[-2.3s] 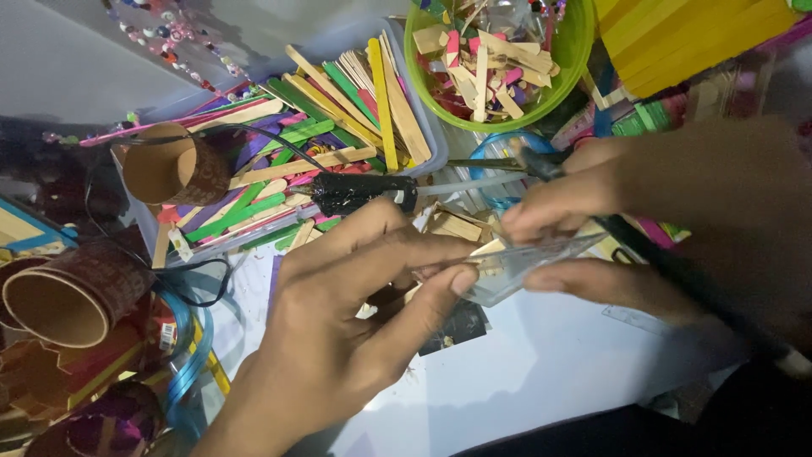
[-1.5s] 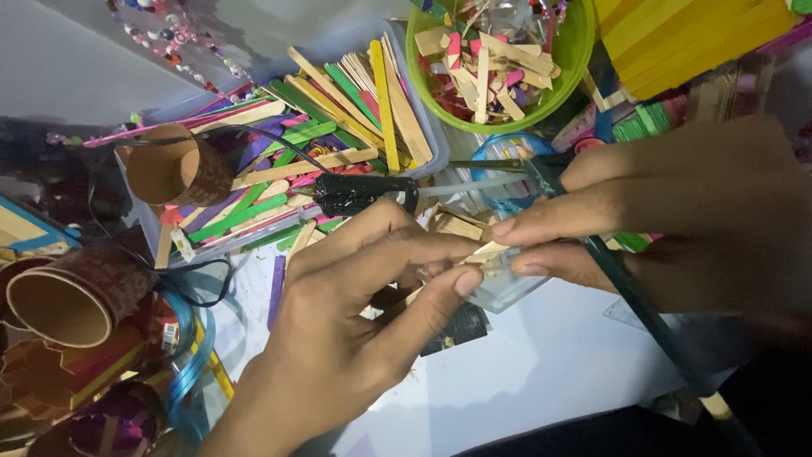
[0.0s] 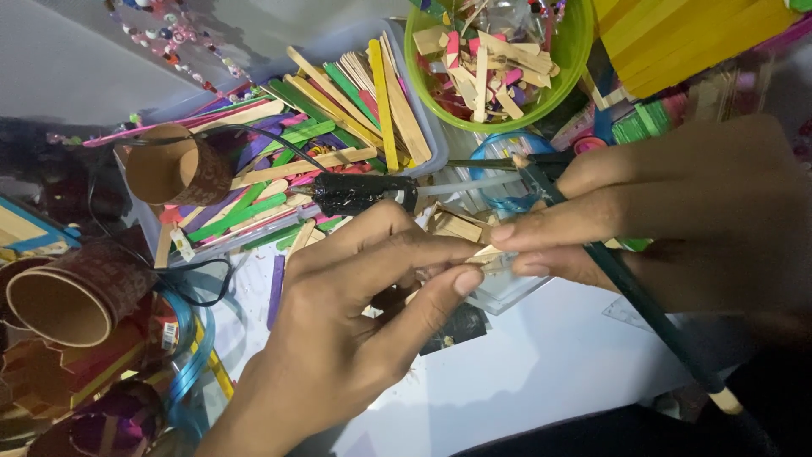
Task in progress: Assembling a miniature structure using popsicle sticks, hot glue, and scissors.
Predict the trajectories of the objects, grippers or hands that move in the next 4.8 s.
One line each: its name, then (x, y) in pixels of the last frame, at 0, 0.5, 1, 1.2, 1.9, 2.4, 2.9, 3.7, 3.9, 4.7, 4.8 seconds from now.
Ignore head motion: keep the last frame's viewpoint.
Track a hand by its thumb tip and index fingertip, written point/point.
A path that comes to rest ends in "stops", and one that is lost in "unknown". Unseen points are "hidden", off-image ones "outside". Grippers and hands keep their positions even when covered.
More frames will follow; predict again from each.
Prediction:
dark green pencil: (624, 282) (626, 284) (710, 232) hidden hidden hidden hidden (675, 234) hidden hidden hidden
clear plastic ruler: (507, 259) (509, 258) (533, 249) (522, 247) (507, 255) (508, 263) (507, 267) (523, 264) (519, 265) (524, 272) (521, 273)
right hand: (529, 276)/(507, 229) (528, 275)/(503, 225) (576, 242)/(519, 230) (560, 198)/(504, 194) (522, 254)/(511, 248) (529, 253)/(518, 262) (532, 251)/(524, 270) (552, 276)/(553, 282) (543, 255)/(538, 259) (532, 270)/(520, 262) (527, 273)/(511, 258)

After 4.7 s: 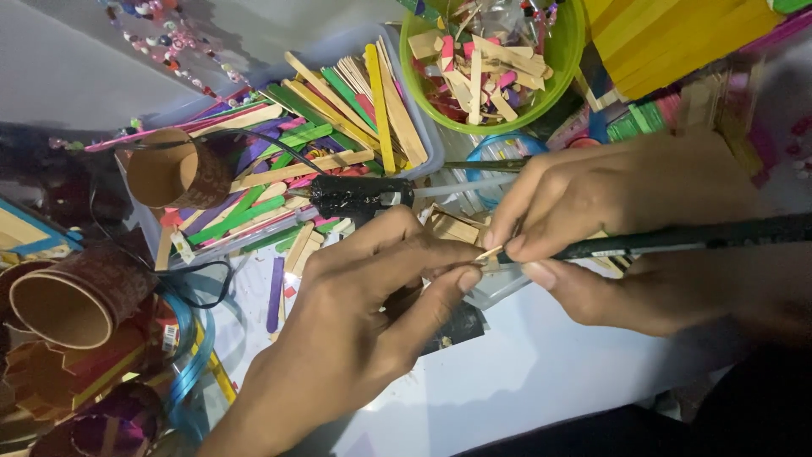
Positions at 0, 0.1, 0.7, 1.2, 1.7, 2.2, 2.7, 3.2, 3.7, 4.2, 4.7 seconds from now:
plain wooden popsicle stick: (469, 261) (469, 263) (425, 240) (435, 251) (437, 255) (431, 250) (446, 269) (383, 260) (266, 255) (309, 229) (312, 232)
dark green pencil: (660, 240) (658, 245) (722, 251) (544, 282) stops
clear plastic ruler: (505, 265) (503, 267) (541, 264) (506, 314) (506, 314) (506, 314) (506, 314) (506, 314) hidden hidden hidden
black-handled scissors: (507, 165) (507, 165) (507, 165) (507, 165) (556, 189) (580, 228) (484, 220) (584, 178) (476, 261) (467, 260) (466, 260)
left hand: (465, 278)/(483, 259) (465, 277)/(481, 260) (430, 266)/(434, 245) (424, 272)/(441, 269) (428, 275)/(434, 286) (408, 262)/(445, 245) (435, 283)/(447, 280) (453, 260)/(469, 233) (354, 233)/(381, 242) (381, 215)/(411, 232) (384, 223)/(417, 239)
right hand: (526, 269)/(514, 261) (521, 272)/(504, 257) (586, 256)/(606, 267) (576, 192)/(535, 180) (600, 204)/(570, 167) (581, 274)/(562, 171) (495, 269)/(485, 216) (509, 233)/(523, 180) (495, 352)/(470, 242) (501, 374)/(464, 259) (506, 378)/(464, 267)

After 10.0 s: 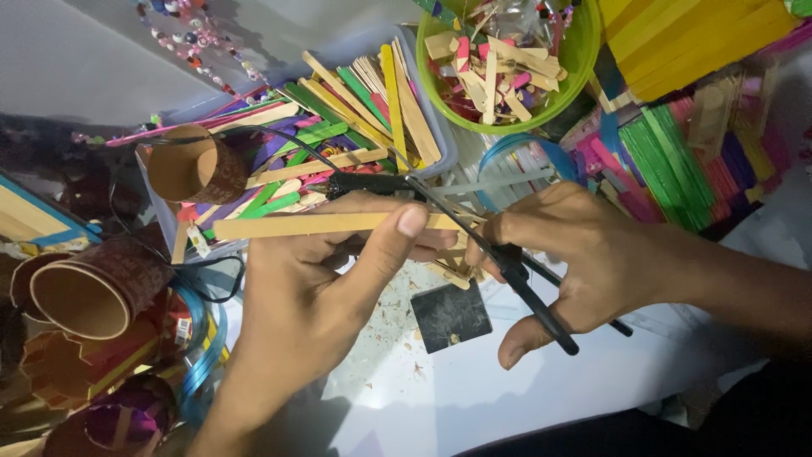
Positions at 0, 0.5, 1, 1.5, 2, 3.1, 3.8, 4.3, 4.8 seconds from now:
plain wooden popsicle stick: (345, 223) (342, 222) (343, 222) (350, 229) (320, 232) (532, 317) (514, 340) (535, 344) (533, 333)
black-handled scissors: (492, 251) (492, 251) (493, 251) (495, 250) (588, 175) (563, 178) stops
left hand: (416, 214)/(446, 230) (416, 215)/(446, 236) (418, 214)/(446, 233) (427, 223)/(457, 244) (411, 234)/(450, 237) (458, 334)/(460, 305) (461, 332)/(456, 299) stops
right hand: (509, 370)/(481, 265) (508, 369)/(481, 265) (505, 367)/(481, 263) (499, 357)/(482, 257) (612, 239)/(577, 150) (497, 319)/(507, 321) (473, 323)/(476, 324) (476, 323)/(481, 322) (499, 336)/(483, 326)

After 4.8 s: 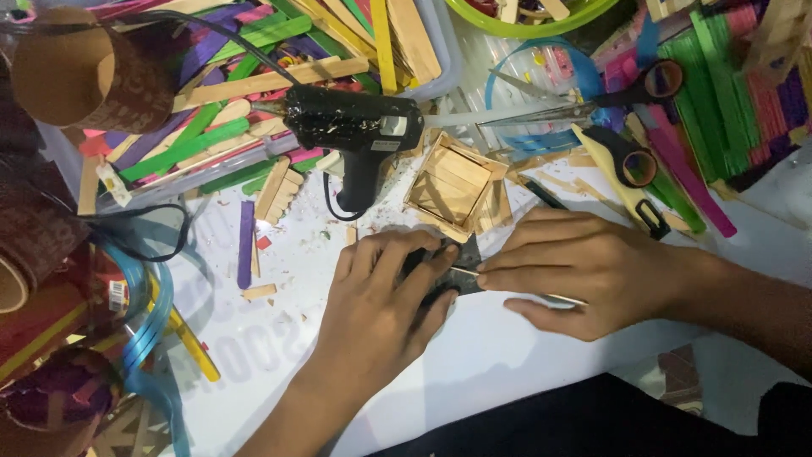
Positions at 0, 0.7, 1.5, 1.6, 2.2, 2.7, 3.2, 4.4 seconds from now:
plain wooden popsicle stick: (539, 293) (465, 274) (465, 271) (467, 271) (459, 272) (458, 269) (554, 200) (575, 150)
miniature popsicle stick structure: (454, 185) (454, 185) (454, 185) (454, 185) (454, 185) (454, 185) (465, 190) (470, 156)
left hand: (456, 289)/(450, 249) (447, 272)/(438, 272) (452, 284)/(445, 257) (450, 284)/(445, 258) (453, 285)/(444, 256) (455, 285)/(443, 255) (447, 237)/(439, 225) (452, 194)/(438, 58)
right hand: (498, 297)/(481, 286) (511, 273)/(479, 267) (511, 272)/(499, 281) (517, 269)/(500, 279) (504, 268)/(491, 281) (502, 273)/(498, 280) (525, 221)/(493, 208) (616, 164)/(583, 150)

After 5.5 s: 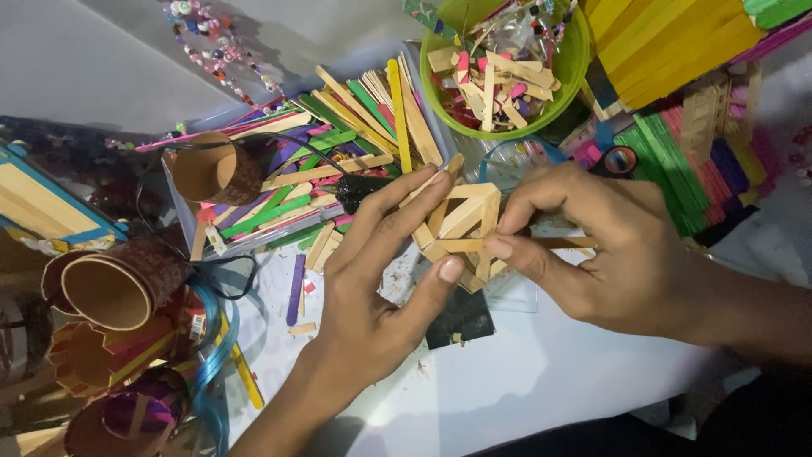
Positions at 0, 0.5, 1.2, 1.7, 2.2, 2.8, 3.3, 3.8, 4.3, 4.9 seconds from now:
plain wooden popsicle stick: (520, 244) (521, 244) (522, 241) (511, 251) (516, 252) (475, 251) (475, 246) (471, 260) (472, 261) (457, 266)
miniature popsicle stick structure: (454, 222) (454, 222) (456, 219) (456, 222) (457, 226) (417, 223) (432, 216) (428, 221) (431, 224) (414, 225)
left hand: (453, 256)/(441, 181) (452, 256)/(440, 181) (456, 255)/(440, 180) (455, 258)/(444, 183) (451, 253)/(450, 189) (400, 241)/(406, 182) (417, 244)/(403, 171) (418, 251)/(417, 190) (422, 253)/(427, 203) (405, 249)/(415, 206)
right hand: (498, 246)/(509, 222) (497, 244)/(501, 220) (493, 238)/(489, 220) (494, 247)/(475, 232) (488, 252)/(487, 241) (497, 256)/(485, 232) (500, 259)/(501, 246) (494, 272)/(498, 257) (493, 276)/(503, 264) (498, 288)/(479, 258)

